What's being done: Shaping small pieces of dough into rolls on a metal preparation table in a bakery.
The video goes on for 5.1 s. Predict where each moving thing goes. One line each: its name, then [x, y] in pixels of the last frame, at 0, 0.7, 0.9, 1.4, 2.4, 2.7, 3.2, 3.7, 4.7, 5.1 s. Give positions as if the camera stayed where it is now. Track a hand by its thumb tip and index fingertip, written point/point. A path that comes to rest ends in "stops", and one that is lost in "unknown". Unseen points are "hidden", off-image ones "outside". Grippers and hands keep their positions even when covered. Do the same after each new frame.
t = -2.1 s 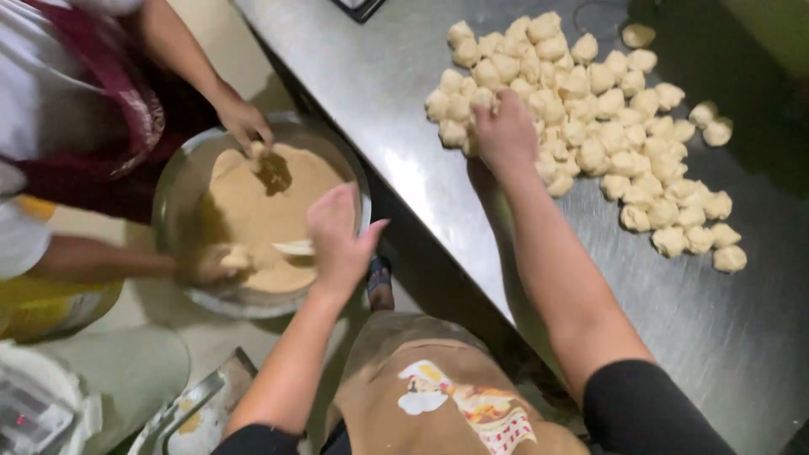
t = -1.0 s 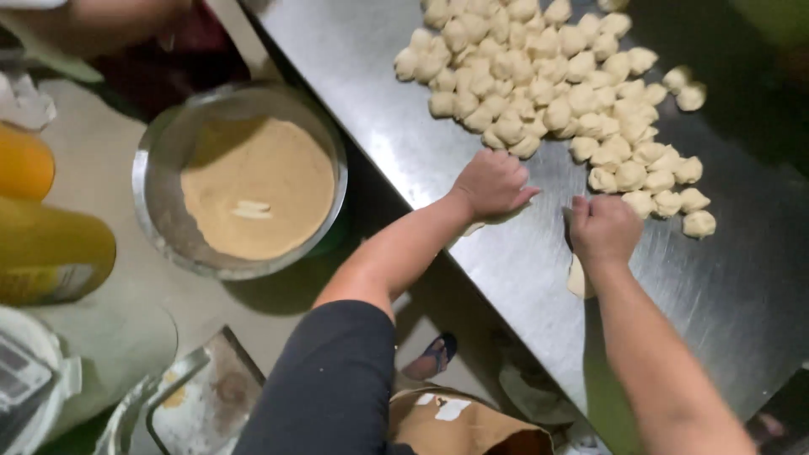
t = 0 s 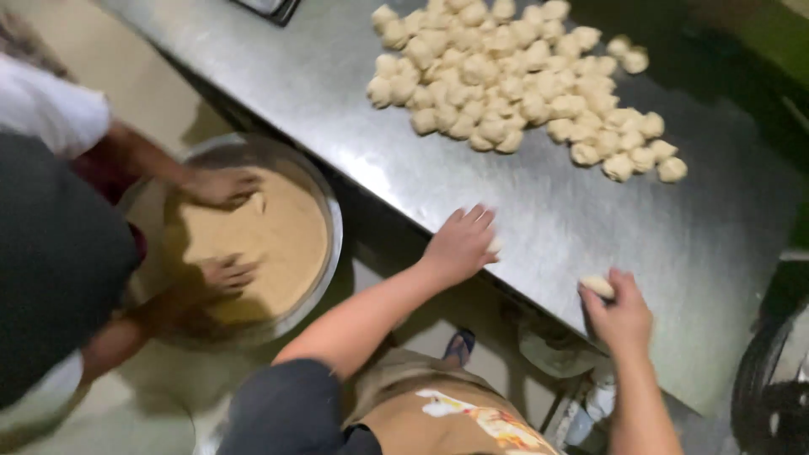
small dough piece: [490, 244] [491, 250] [491, 251] [261, 250] stops
small dough piece: [597, 287] [599, 246] [585, 294] [261, 241] stops
small dough piece: hidden hidden hidden hidden hidden hidden hidden hidden [507, 212] [472, 266]
small dough piece: hidden hidden hidden [470, 129] hidden hidden hidden [546, 266] [621, 251] [472, 239]
left hand: [499, 258]/[490, 233] [604, 211]/[580, 171] [571, 265]/[562, 247] [405, 201]/[371, 163] [564, 191]/[524, 182] [563, 188]/[541, 170] [562, 181]/[527, 179] [513, 238]/[516, 217] [581, 208]/[567, 196] [538, 285]/[529, 265]
right hand: [587, 288]/[611, 277] [661, 219]/[688, 203] [627, 290]/[636, 287] [486, 119]/[496, 105] [580, 220]/[595, 200] [580, 189]/[603, 186] [585, 190]/[594, 213] [592, 270]/[595, 249] [675, 244]/[692, 230] [583, 310]/[584, 294]

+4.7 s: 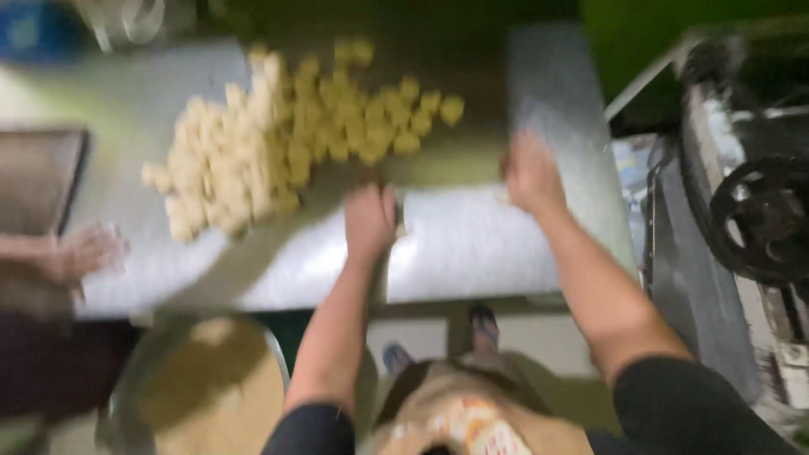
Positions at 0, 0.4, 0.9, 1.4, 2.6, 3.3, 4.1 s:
small dough piece: [398, 230] [401, 295] [195, 400] [195, 400] hidden hidden hidden
small dough piece: [504, 196] [371, 281] [196, 393] [196, 393] hidden hidden hidden
small dough piece: hidden hidden hidden [282, 259] hidden [351, 231] hidden
small dough piece: hidden hidden [295, 201] hidden hidden [472, 225] [474, 219]
left hand: [399, 213]/[387, 209] [401, 306]/[387, 293] [239, 266]/[215, 254] [318, 267]/[299, 263] [353, 220]/[339, 240] [343, 206]/[313, 191] [380, 204]/[345, 180]
right hand: [507, 177]/[513, 154] [465, 293]/[458, 278] [300, 212]/[303, 198] [463, 229]/[472, 214] [426, 214]/[462, 226] [457, 189]/[469, 158] [469, 184]/[483, 159]

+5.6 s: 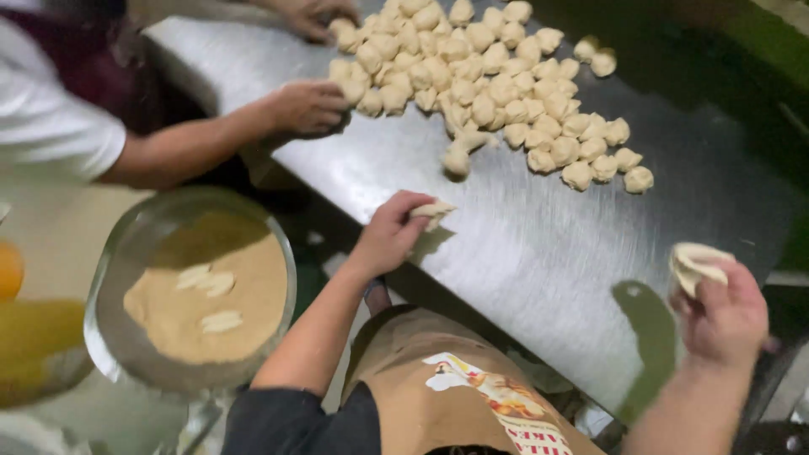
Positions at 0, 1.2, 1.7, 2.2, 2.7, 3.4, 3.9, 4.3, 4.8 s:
small dough piece: [431, 211] [483, 234] [497, 249] [512, 264] [555, 309] [525, 305] [207, 286] hidden hidden
small dough piece: [695, 267] [610, 267] [601, 313] [615, 291] [597, 324] hidden hidden hidden hidden
small dough piece: [456, 161] [456, 161] [456, 161] [456, 161] [456, 161] [456, 161] [445, 195] [589, 304] hidden
left hand: [426, 217]/[434, 201] [542, 204]/[518, 204] [506, 274]/[493, 238] [515, 260]/[495, 236] [555, 300]/[556, 258] [520, 307]/[503, 280] [338, 240]/[304, 217] [493, 178]/[484, 175] [554, 241]/[525, 239]
right hand: [692, 273]/[692, 262] [611, 207]/[622, 231] [591, 317]/[616, 286] [605, 304]/[627, 273] [611, 311]/[633, 282] [542, 303]/[537, 282] [438, 208]/[446, 193] [583, 308]/[601, 290] [596, 280]/[628, 247]

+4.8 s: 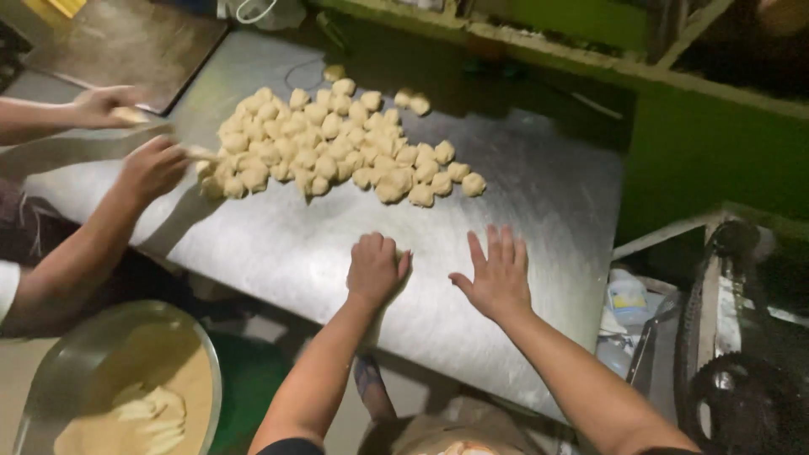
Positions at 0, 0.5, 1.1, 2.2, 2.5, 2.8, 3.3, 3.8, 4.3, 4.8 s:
small dough piece: hidden hidden hidden [496, 341] [481, 283] [484, 323] [253, 366] hidden hidden hidden
small dough piece: hidden hidden hidden [401, 329] [421, 293] [416, 330] [288, 377] hidden hidden hidden
small dough piece: hidden hidden hidden hidden hidden hidden hidden [426, 182] [516, 278] hidden
left hand: [409, 258]/[388, 263] [401, 247]/[387, 262] [401, 272]/[372, 250] [397, 320]/[388, 288] [436, 261]/[413, 227] [422, 346]/[406, 306] [253, 371]/[257, 358] [378, 233]/[360, 214] [369, 285]/[364, 275] [416, 244]/[390, 253]
right hand: [448, 280]/[473, 244] [462, 246]/[489, 273] [482, 286]/[505, 259] [504, 340]/[516, 307] [477, 252]/[497, 232] [477, 325]/[483, 295] [367, 371]/[350, 327] [415, 194]/[425, 191] [514, 273]/[518, 267] [473, 242]/[493, 239]

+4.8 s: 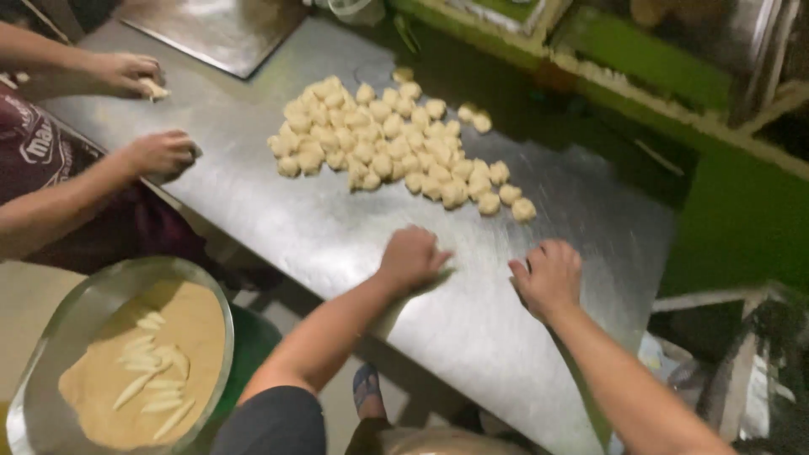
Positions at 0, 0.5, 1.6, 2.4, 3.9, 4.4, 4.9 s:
small dough piece: hidden hidden [482, 346] [346, 321] hidden hidden hidden
left hand: [452, 249]/[422, 253] [421, 259]/[407, 252] [477, 349]/[472, 315] [370, 333]/[343, 309] [441, 240]/[408, 242] [425, 253]/[406, 241] [429, 246]/[421, 217]
right hand: [506, 258]/[525, 259] [519, 274]/[539, 269] [557, 353]/[565, 321] [409, 305]/[403, 272] [492, 269]/[515, 265] [498, 273]/[527, 268] [545, 256]/[567, 248]

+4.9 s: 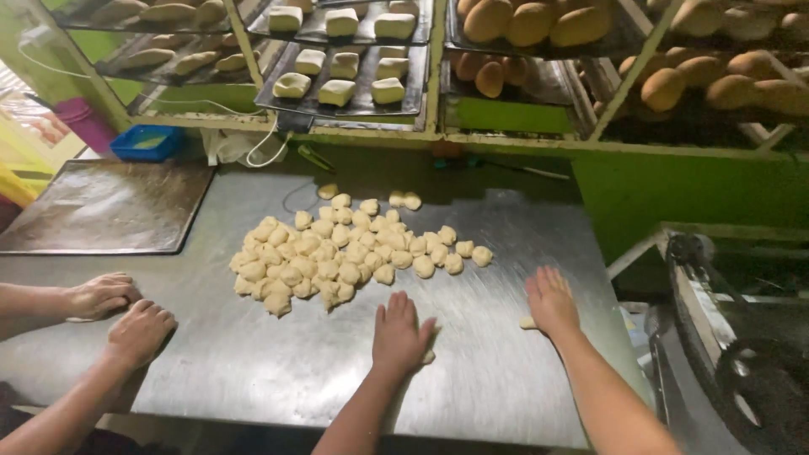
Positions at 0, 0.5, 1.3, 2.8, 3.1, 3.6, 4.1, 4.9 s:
small dough piece: [427, 356] [454, 396] [476, 386] hidden hidden hidden hidden hidden
small dough piece: [530, 324] [580, 384] [549, 361] hidden hidden hidden hidden hidden
small dough piece: hidden hidden hidden hidden [419, 369] hidden hidden [495, 387]
small dough piece: hidden hidden hidden hidden hidden hidden [530, 373] [552, 380]
left hand: [436, 327]/[413, 303] [443, 399]/[432, 379] [488, 401]/[471, 390] [440, 337]/[417, 343] [434, 314]/[414, 322] [433, 324]/[433, 334] [459, 396]/[429, 372] [497, 396]/[474, 366]
right hand: [527, 286]/[537, 271] [590, 383]/[596, 357] [543, 378]/[539, 369] [502, 337]/[502, 304] [467, 309]/[490, 302] [487, 300]/[507, 304] [530, 373]/[516, 347] [560, 380]/[549, 352]

